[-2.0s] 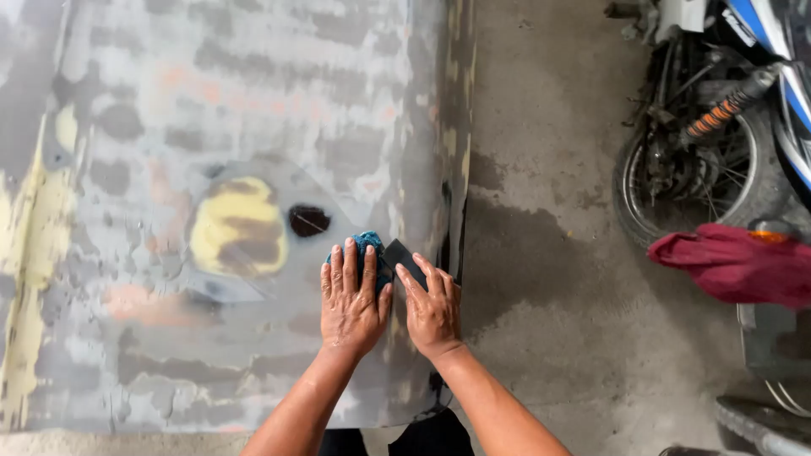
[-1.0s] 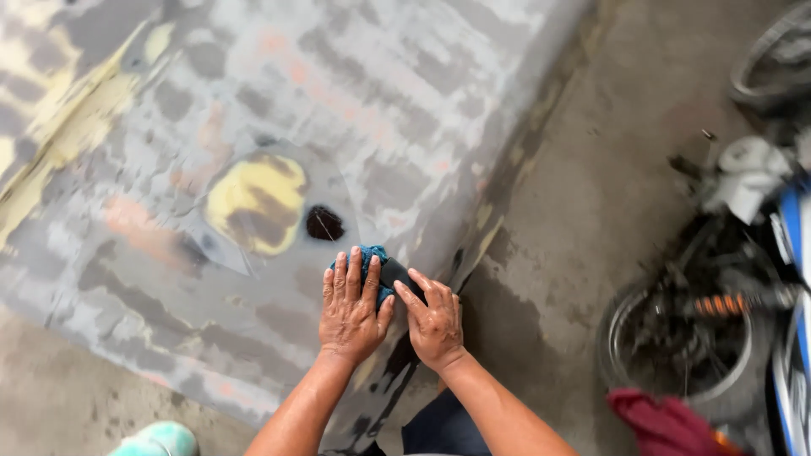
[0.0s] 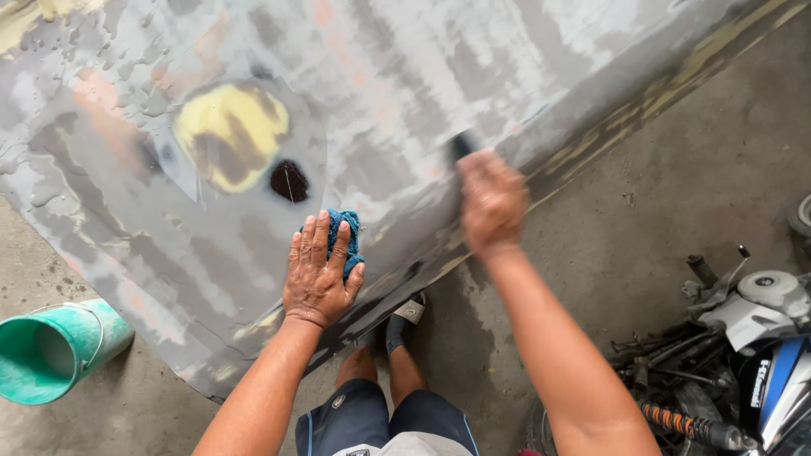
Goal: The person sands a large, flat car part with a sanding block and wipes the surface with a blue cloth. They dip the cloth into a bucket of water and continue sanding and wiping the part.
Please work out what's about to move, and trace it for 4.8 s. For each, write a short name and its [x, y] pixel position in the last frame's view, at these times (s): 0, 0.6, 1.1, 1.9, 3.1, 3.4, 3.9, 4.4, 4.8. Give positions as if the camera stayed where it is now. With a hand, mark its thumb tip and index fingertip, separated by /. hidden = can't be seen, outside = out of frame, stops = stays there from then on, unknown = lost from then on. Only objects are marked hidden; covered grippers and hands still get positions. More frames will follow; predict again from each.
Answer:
blue cloth: [341, 234] [338, 221] [362, 164] [364, 118] [284, 210] [288, 203] [403, 146] [416, 43] outside
black sanding block: [465, 152] [459, 125] [404, 142] outside [447, 136] [537, 61] outside outside outside
left hand: [360, 265]/[343, 221] [360, 252]/[338, 207] [392, 195]/[364, 147] [396, 135]/[350, 108] [322, 210]/[267, 206] [326, 208]/[273, 202] [437, 161]/[390, 133] [465, 55]/[410, 20] [574, 21]/outside
right hand: [469, 178]/[458, 148] [447, 161]/[437, 132] [421, 172]/[406, 146] [581, 11]/outside [487, 155]/[455, 132] [546, 94]/[540, 60] [632, 6]/outside outside outside

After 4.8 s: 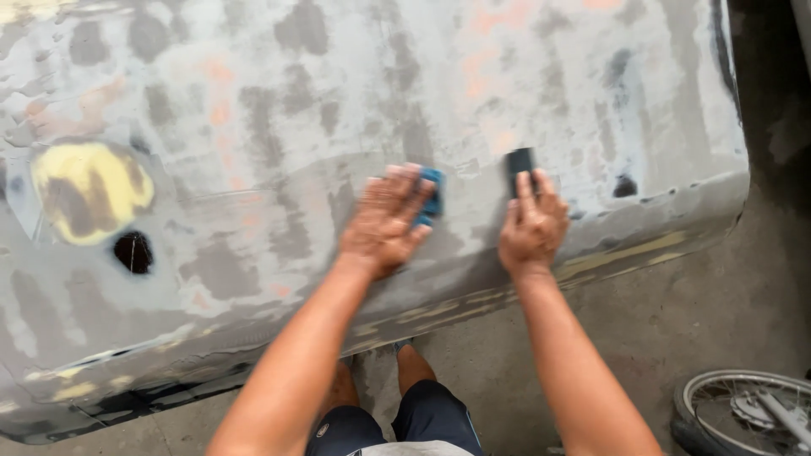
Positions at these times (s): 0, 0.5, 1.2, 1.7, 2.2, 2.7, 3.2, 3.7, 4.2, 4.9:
blue cloth: [427, 193] [261, 157] [253, 150] [271, 115] [454, 58] outside [168, 55] [269, 103] [243, 115] [313, 70]
black sanding block: [521, 171] [314, 208] [365, 118] [423, 53] [486, 44] [492, 50] [498, 53] [516, 51] [491, 73] [540, 103]
left hand: [426, 230]/[426, 182] [291, 181]/[248, 144] [286, 177]/[243, 141] [306, 145]/[262, 102] [448, 99]/[452, 45] [420, 11]/outside [209, 71]/[156, 48] [297, 135]/[262, 94] [273, 142]/[228, 110] [341, 102]/[306, 61]
right hand: [516, 204]/[523, 175] [340, 252]/[341, 200] [384, 168]/[381, 120] [411, 125]/[416, 75] [470, 87]/[490, 49] [474, 92]/[488, 57] [483, 95]/[492, 60] [494, 99]/[498, 65] [462, 138]/[482, 94] [540, 139]/[540, 110]

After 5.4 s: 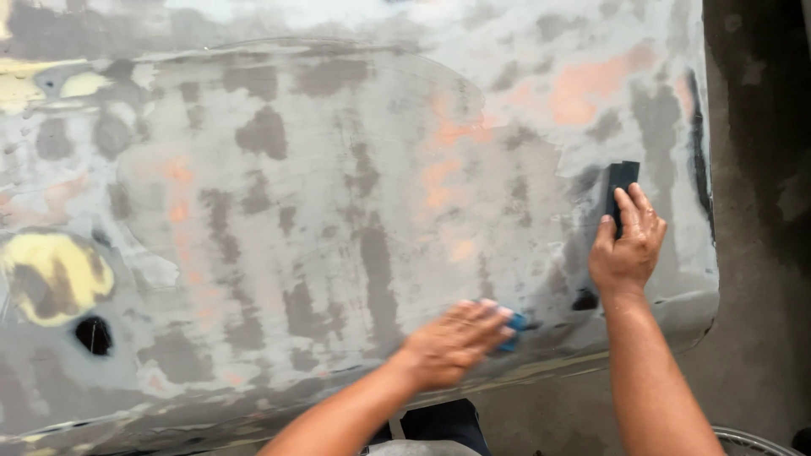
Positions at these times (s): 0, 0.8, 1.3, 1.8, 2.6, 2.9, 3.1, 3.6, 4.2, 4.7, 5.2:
blue cloth: [508, 329] [419, 342] [314, 224] [298, 175] [437, 210] [298, 149] [380, 120] [371, 64] [347, 142] [328, 208] [328, 207]
black sanding block: [622, 186] [612, 193] [441, 251] [541, 151] [541, 163] [545, 167] [552, 161] [541, 173] [625, 123] [484, 151] [423, 230]
left hand: [480, 355]/[507, 328] [404, 374]/[419, 341] [337, 254]/[307, 221] [336, 194]/[294, 167] [455, 249]/[448, 201] [323, 175]/[289, 142] [407, 157]/[385, 117] [406, 92]/[376, 56] [369, 176]/[347, 143] [359, 229]/[325, 206] [359, 226]/[323, 205]
right hand: [607, 220]/[617, 191] [565, 228]/[603, 198] [458, 295]/[454, 261] [507, 204]/[536, 163] [512, 210]/[539, 171] [513, 213]/[542, 174] [519, 211]/[548, 172] [565, 210]/[558, 182] [615, 166]/[626, 134] [496, 212]/[497, 166] [463, 269]/[442, 229]

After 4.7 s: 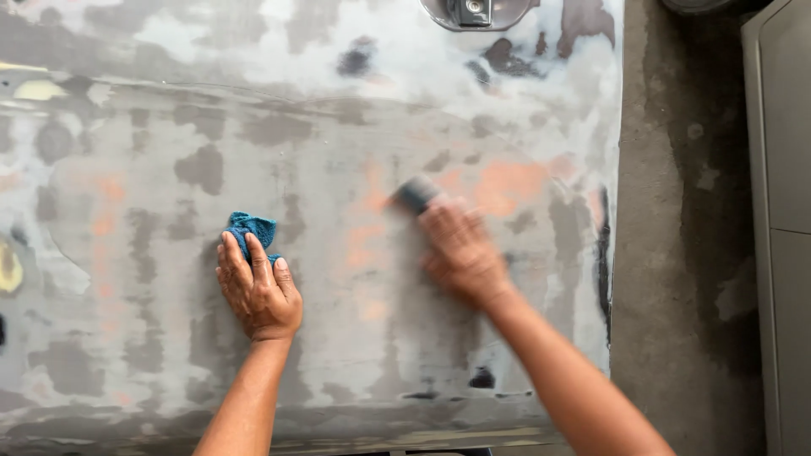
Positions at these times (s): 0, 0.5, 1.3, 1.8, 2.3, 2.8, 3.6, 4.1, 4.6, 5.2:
blue cloth: [252, 236] [252, 234] [254, 232] [251, 233] [244, 236] [303, 171] [156, 209] [351, 376] [332, 371] [180, 371]
black sanding block: [418, 196] [348, 267] [576, 127] [561, 117] [350, 259] [452, 218] [450, 241] [419, 288] [422, 369] [304, 405]
left hand: [282, 259]/[250, 233] [283, 256]/[248, 232] [283, 255]/[249, 229] [280, 258]/[247, 233] [275, 260]/[241, 236] [325, 211]/[302, 172] [191, 238]/[156, 209] [322, 401]/[346, 376] [319, 409]/[334, 374] [185, 396]/[177, 369]
right hand: [426, 258]/[429, 213] [384, 311]/[368, 268] [520, 167]/[563, 136] [505, 153]/[550, 127] [392, 282]/[371, 263] [455, 241]/[462, 228] [447, 262]/[461, 243] [424, 315]/[426, 294] [438, 396]/[433, 374] [318, 432]/[310, 408]

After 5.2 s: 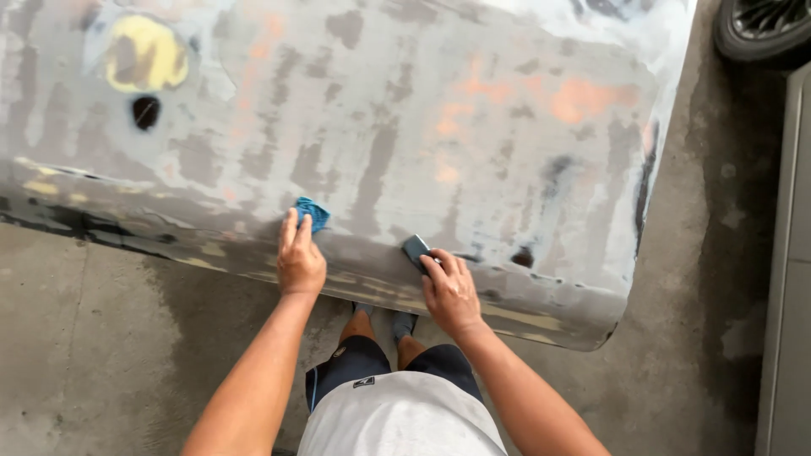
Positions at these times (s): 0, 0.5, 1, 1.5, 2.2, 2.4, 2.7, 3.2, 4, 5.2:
blue cloth: [310, 215] [324, 226] [275, 196] [244, 149] [259, 137] [269, 129] [276, 104] outside outside outside
black sanding block: [419, 253] [345, 239] [302, 211] [320, 161] [206, 158] [193, 147] [160, 108] [45, 22] outside outside
left hand: [309, 238]/[308, 214] [305, 230]/[316, 196] [215, 212]/[223, 192] [144, 172]/[145, 138] [227, 180]/[206, 145] [214, 167]/[186, 135] [182, 131]/[158, 92] [74, 52]/[45, 13] [218, 14]/outside outside
right hand: [427, 278]/[425, 256] [357, 224]/[353, 212] [305, 182]/[324, 177] [312, 148]/[335, 145] [253, 159]/[277, 141] [243, 143]/[280, 117] [285, 123]/[284, 106] [142, 54]/[136, 16] [374, 4]/outside [397, 8]/outside

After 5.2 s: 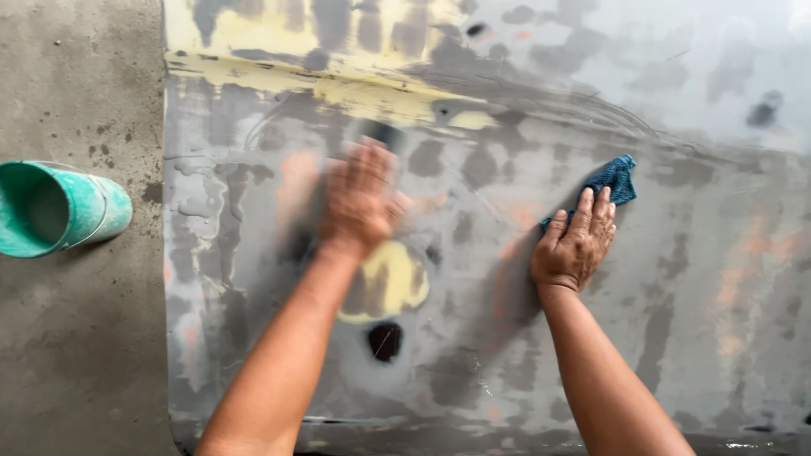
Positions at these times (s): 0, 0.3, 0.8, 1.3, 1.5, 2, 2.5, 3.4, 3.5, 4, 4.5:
blue cloth: [603, 187] [601, 188] [603, 192] [606, 184] [606, 183] [604, 185] [601, 188] [385, 382] [541, 361] [589, 408] [575, 399]
black sanding block: [381, 139] [472, 156] [354, 132] [480, 141] [501, 165] [532, 219] [421, 243] [212, 363] [272, 376] [231, 404] [277, 435]
left hand: [403, 197]/[380, 147] [490, 219]/[461, 160] [515, 219]/[498, 168] [498, 200]/[490, 158] [473, 206]/[497, 176] [497, 250]/[516, 221] [401, 287]/[413, 257] [229, 399]/[216, 370] [275, 414]/[276, 386] [247, 440]/[243, 411] outside/[279, 441]
right hand: [561, 213]/[589, 190] [558, 213]/[587, 189] [557, 217]/[585, 193] [559, 209]/[588, 187] [561, 210]/[590, 186] [559, 213]/[587, 189] [557, 216]/[584, 192] [421, 437]/[397, 406] [520, 407]/[530, 379] [541, 409]/[575, 393] [529, 400]/[561, 385]

